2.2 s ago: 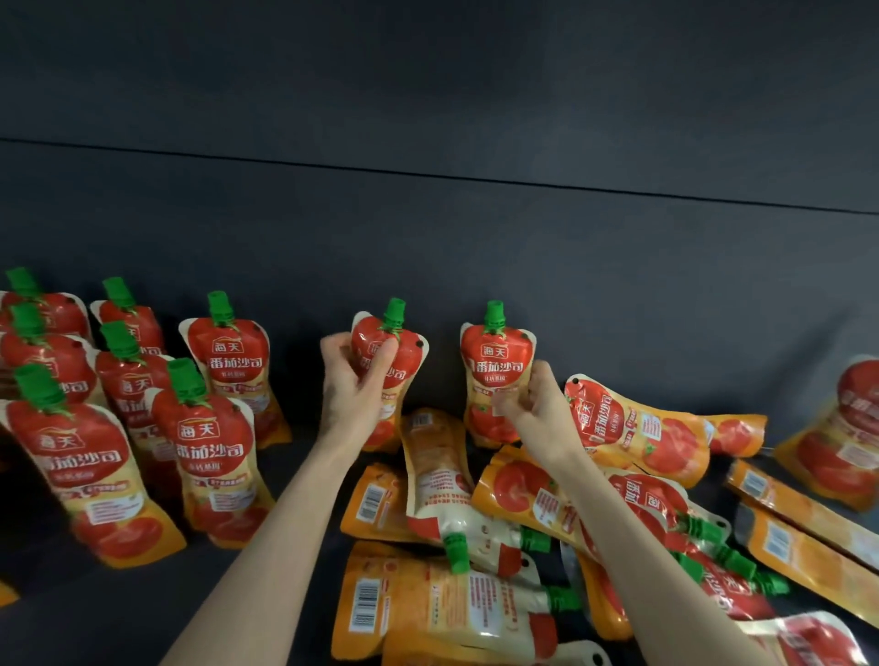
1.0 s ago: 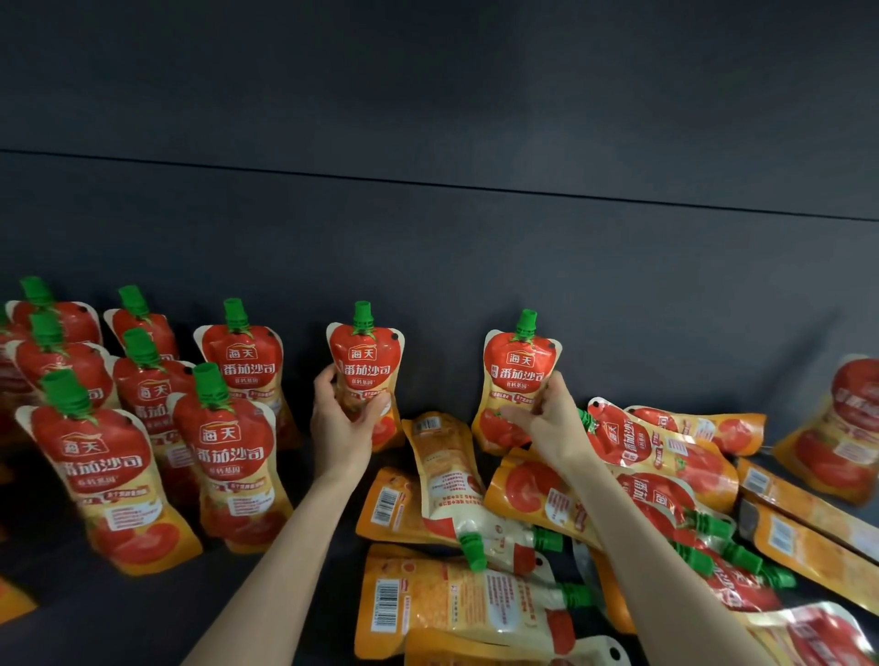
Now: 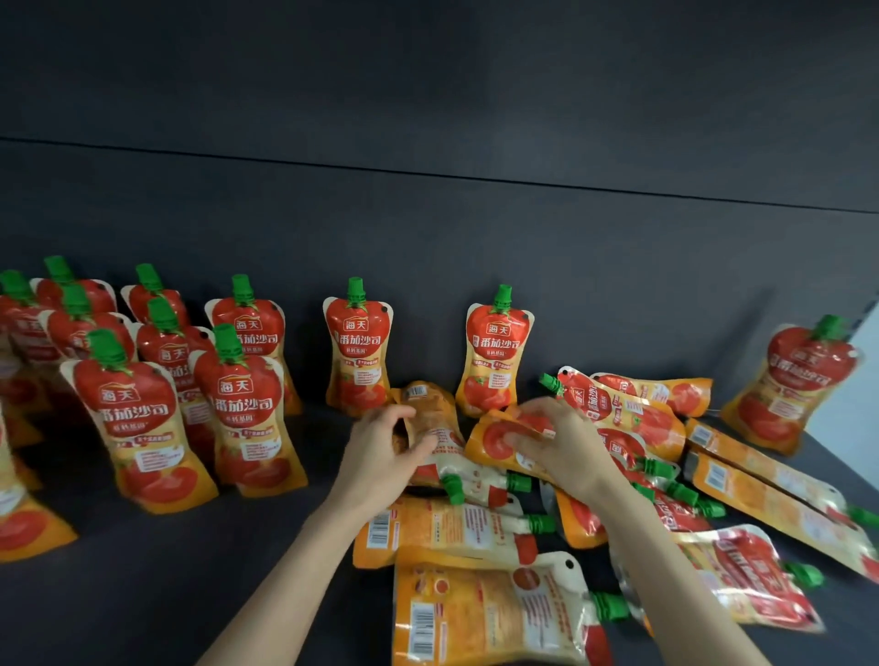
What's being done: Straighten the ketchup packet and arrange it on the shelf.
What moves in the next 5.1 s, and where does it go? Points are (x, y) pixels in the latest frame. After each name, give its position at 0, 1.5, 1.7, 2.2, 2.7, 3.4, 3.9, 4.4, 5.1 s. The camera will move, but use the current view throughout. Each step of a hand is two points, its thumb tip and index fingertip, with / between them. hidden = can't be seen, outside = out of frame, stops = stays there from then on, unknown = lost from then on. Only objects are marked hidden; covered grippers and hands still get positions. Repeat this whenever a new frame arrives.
ketchup pouch with green cap: (434, 428) (449, 450) (433, 424) (400, 380) (388, 377) (384, 375) (384, 365) stops
ketchup pouch with green cap: (519, 446) (548, 436) (528, 405) (473, 386) (459, 381) (454, 379) (458, 368) stops
ketchup pouch with green cap: (474, 486) (474, 486) (474, 486) (474, 486) (474, 486) (474, 486) (474, 486) (440, 501) (437, 457)
ketchup pouch with green cap: (446, 533) (446, 533) (446, 533) (446, 533) (446, 533) (446, 533) (446, 533) (450, 533) (452, 496)
left hand: (434, 430)/(415, 404) (429, 436)/(436, 422) (438, 388)/(442, 392) (403, 341)/(392, 340) (390, 379)/(377, 355) (386, 390)/(368, 365) (414, 444)/(398, 409) (440, 496)/(406, 460) (399, 463)/(388, 452)
right hand: (503, 432)/(516, 407) (558, 437)/(555, 363) (536, 400)/(543, 324) (458, 348)/(477, 310) (453, 387)/(469, 351) (455, 390)/(472, 358) (484, 439)/(495, 418) (475, 530)/(505, 477) (481, 447)/(519, 388)

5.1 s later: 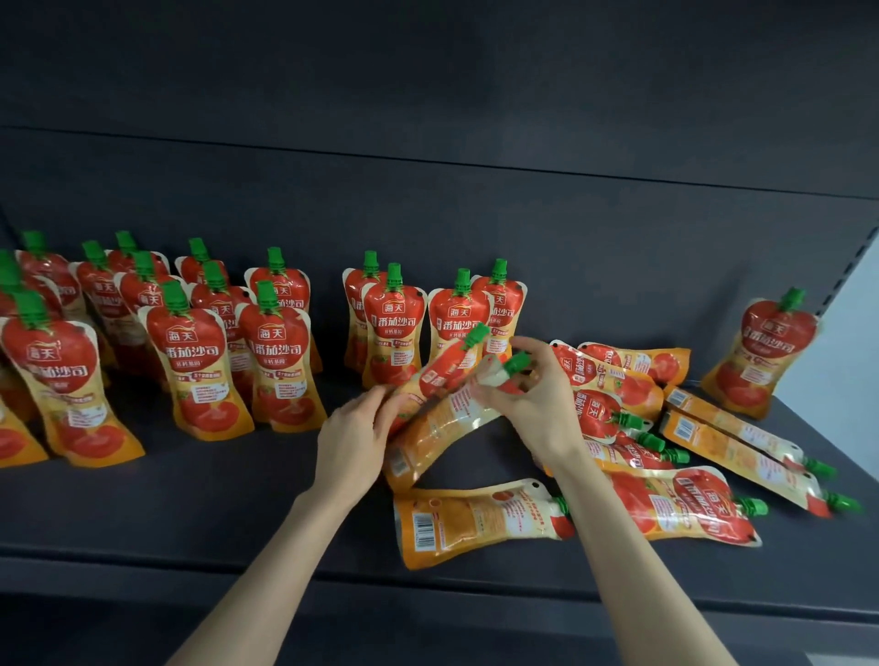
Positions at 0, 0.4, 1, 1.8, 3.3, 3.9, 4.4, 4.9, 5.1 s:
ketchup pouch with green cap: (433, 380) (399, 379) (394, 385) (389, 383) (388, 365) stops
ketchup pouch with green cap: (446, 423) (469, 395) (466, 398) (471, 382) (473, 351) stops
ketchup pouch with green cap: (478, 519) (478, 519) (478, 519) (478, 519) (478, 519) (497, 538) (550, 556) (542, 561) (503, 541)
ketchup pouch with green cap: (673, 505) (673, 505) (673, 505) (673, 505) (673, 505) (686, 532) (677, 541) (674, 542) (636, 505)
left hand: (403, 396)/(396, 393) (388, 389)/(392, 373) (391, 400)/(393, 376) (393, 407)/(388, 376) (416, 446)/(409, 412) (548, 569)/(478, 528) (611, 564)/(537, 550) (597, 557)/(548, 539) (541, 541)/(512, 513)
right hand: (471, 383)/(505, 339) (469, 355)/(478, 331) (499, 363)/(475, 350) (446, 379)/(476, 355) (522, 427)/(525, 409) (646, 529)/(641, 529) (664, 551)/(733, 501) (670, 582)/(698, 519) (629, 556)/(644, 505)

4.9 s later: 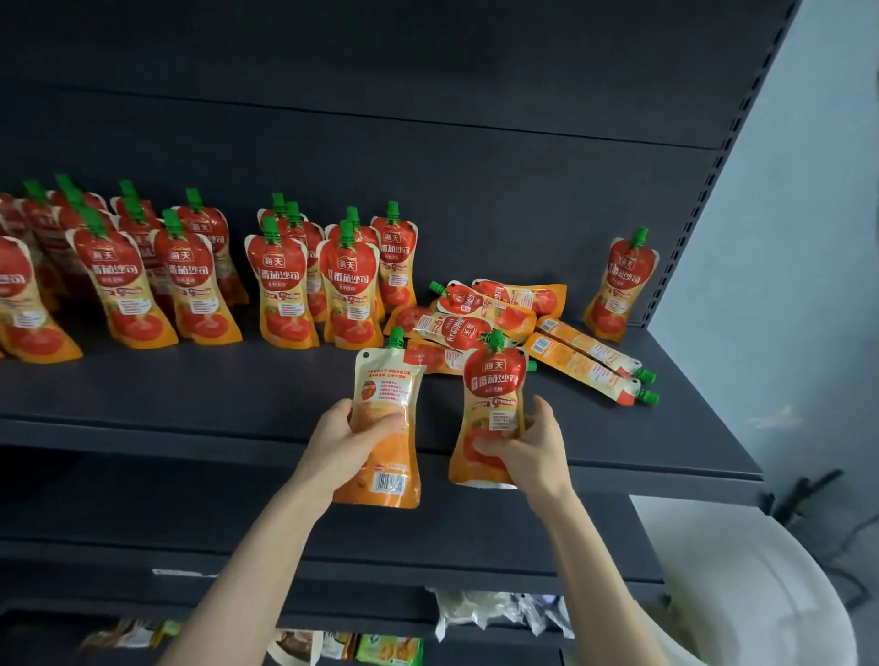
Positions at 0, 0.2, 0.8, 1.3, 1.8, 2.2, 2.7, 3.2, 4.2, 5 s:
ketchup pouch with green cap: (382, 426) (341, 405) (209, 312) (206, 321) (221, 321) (233, 318) (245, 314) (248, 341) stops
ketchup pouch with green cap: (490, 415) (446, 379) (306, 322) (313, 322) stops
ketchup pouch with green cap: (486, 309) (486, 309) (486, 309) (486, 309) (486, 309) (486, 309) (486, 309) (486, 309) (492, 311) (501, 267)
ketchup pouch with green cap: (522, 295) (522, 295) (522, 295) (522, 295) (522, 295) (522, 295) (522, 295) (522, 295) (516, 291) (547, 266)
left hand: (403, 409)/(382, 405) (354, 392)/(345, 381) (222, 324)/(211, 295) (197, 331)/(228, 301) (247, 333)/(221, 309) (247, 347)/(218, 317) (257, 352)/(232, 319) (266, 384)/(265, 365) (485, 295)/(442, 272) (505, 254)/(494, 232)
right hand: (470, 436)/(512, 399) (432, 411)/(452, 378) (304, 347)/(316, 321) (304, 348)/(325, 323) (301, 350)/(323, 325) (300, 359)/(332, 323) (304, 359)/(330, 327) (371, 366)/(374, 355) (529, 284)/(531, 272) (556, 266)/(553, 270)

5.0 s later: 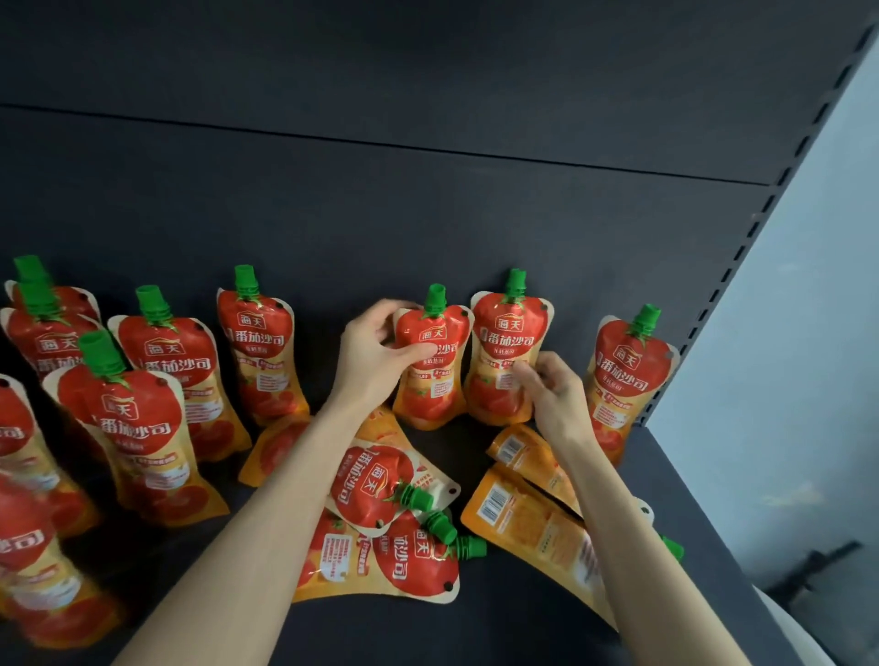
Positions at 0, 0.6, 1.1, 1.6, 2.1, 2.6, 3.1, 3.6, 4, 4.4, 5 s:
ketchup pouch with green cap: (504, 356) (505, 372) (508, 376) (515, 362) stops
ketchup pouch with green cap: (547, 540) (547, 540) (547, 540) (547, 540) (570, 574) (587, 613) (567, 564) (529, 486) (539, 499) (518, 450) (520, 431)
ketchup pouch with green cap: (549, 468) (549, 468) (549, 468) (549, 468) (579, 495) (621, 532) (673, 532) (616, 485) (596, 476) (612, 454) (615, 440)
left hand: (436, 346)/(419, 309) (437, 385)/(421, 358) (436, 392)/(417, 364) (448, 438)/(429, 405) (611, 614)/(565, 516) (634, 659)/(561, 587) (558, 574)/(563, 569) (497, 458)/(522, 432) (559, 490)/(541, 447) (537, 461)/(522, 428) (530, 449)/(516, 410)
right hand: (519, 358)/(514, 360) (493, 392)/(507, 361) (498, 396)/(514, 367) (526, 439)/(535, 416) (613, 536)/(608, 499) (654, 595)/(656, 547) (705, 564)/(706, 527) (618, 440)/(646, 401) (580, 481)/(607, 441) (596, 461)/(626, 422) (597, 473)/(621, 435)

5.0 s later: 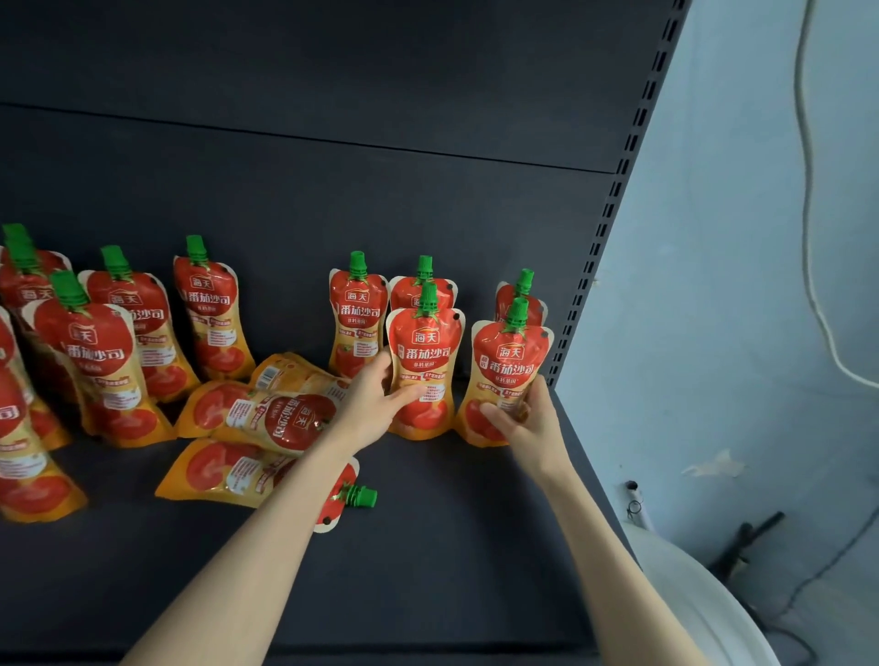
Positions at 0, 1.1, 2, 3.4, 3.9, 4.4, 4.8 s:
ketchup pouch with green cap: (422, 371) (347, 363) (427, 397) (431, 377) stops
ketchup pouch with green cap: (503, 380) (437, 368) (440, 335) stops
ketchup pouch with green cap: (519, 303) (519, 303) (518, 363) (524, 353) stops
ketchup pouch with green cap: (261, 415) (261, 415) (261, 415) (261, 415) (263, 431) (265, 444) (259, 438)
ketchup pouch with green cap: (250, 477) (250, 477) (250, 477) (250, 477) (240, 490) (245, 495) (311, 491)
left hand: (427, 383)/(418, 353) (353, 374)/(343, 344) (428, 415)/(418, 383) (277, 447)/(269, 424) (271, 425)/(269, 395) (278, 440)/(275, 428) (249, 408)/(247, 414)
right hand: (481, 402)/(503, 373) (421, 384)/(441, 353) (513, 380)/(522, 367) (396, 479)/(396, 468) (278, 499)/(331, 452) (306, 481)/(367, 436) (370, 446)/(430, 392)

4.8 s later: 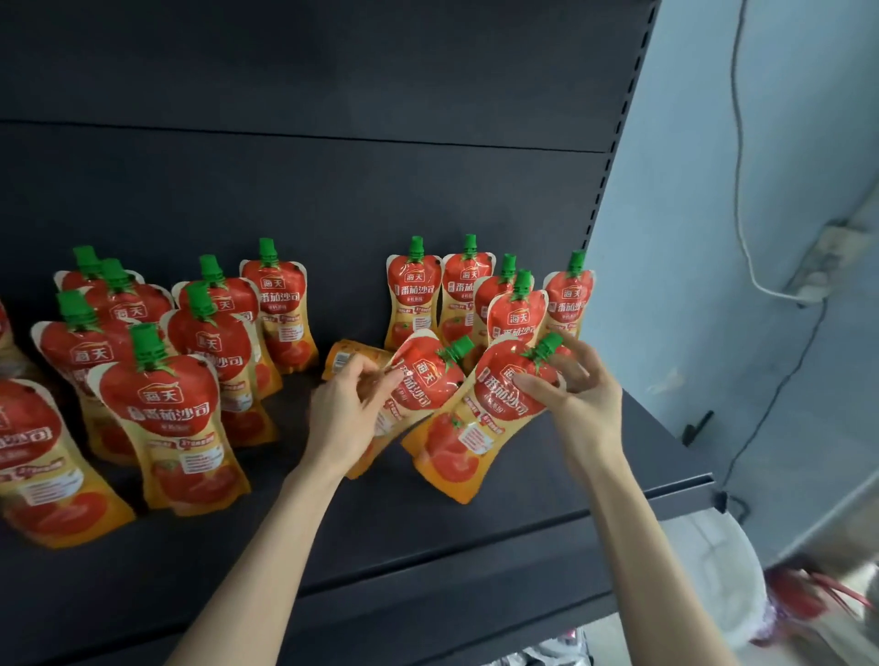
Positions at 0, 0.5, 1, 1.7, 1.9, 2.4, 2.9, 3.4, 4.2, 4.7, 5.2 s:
ketchup pouch with green cap: (224, 371) (224, 371) (224, 371) (224, 371) (224, 371) (224, 371) (233, 354) (270, 364) (268, 366) (275, 361) (289, 363)
ketchup pouch with green cap: (176, 431) (176, 431) (176, 431) (176, 431) (176, 431) (176, 431) (186, 419) (188, 402) stops
ketchup pouch with green cap: (401, 395) (542, 388) (527, 382) stops
ketchup pouch with green cap: (483, 415) (626, 378) (598, 366) stops
ketchup pouch with green cap: (354, 360) (354, 360) (354, 360) (354, 360) (354, 360) (354, 360) (354, 360) (354, 360) (375, 367) (369, 378) (373, 351)
left hand: (401, 370)/(383, 380) (528, 374)/(520, 370) (537, 415)/(506, 386) (517, 441)/(495, 420) (489, 462)/(481, 448) (222, 474)/(166, 460) (203, 443)/(138, 420) (200, 421)/(149, 405) (217, 452)/(143, 431) (316, 402)/(248, 375) (307, 375)/(256, 361)
right hand: (515, 375)/(545, 329) (612, 342)/(618, 304) (589, 393)/(596, 369) (616, 415)/(615, 388) (603, 432)/(600, 426) (360, 445)/(354, 438) (248, 387)/(257, 365) (284, 369)/(278, 359) (383, 374)/(399, 348) (387, 408)/(395, 381) (381, 320)/(386, 318)

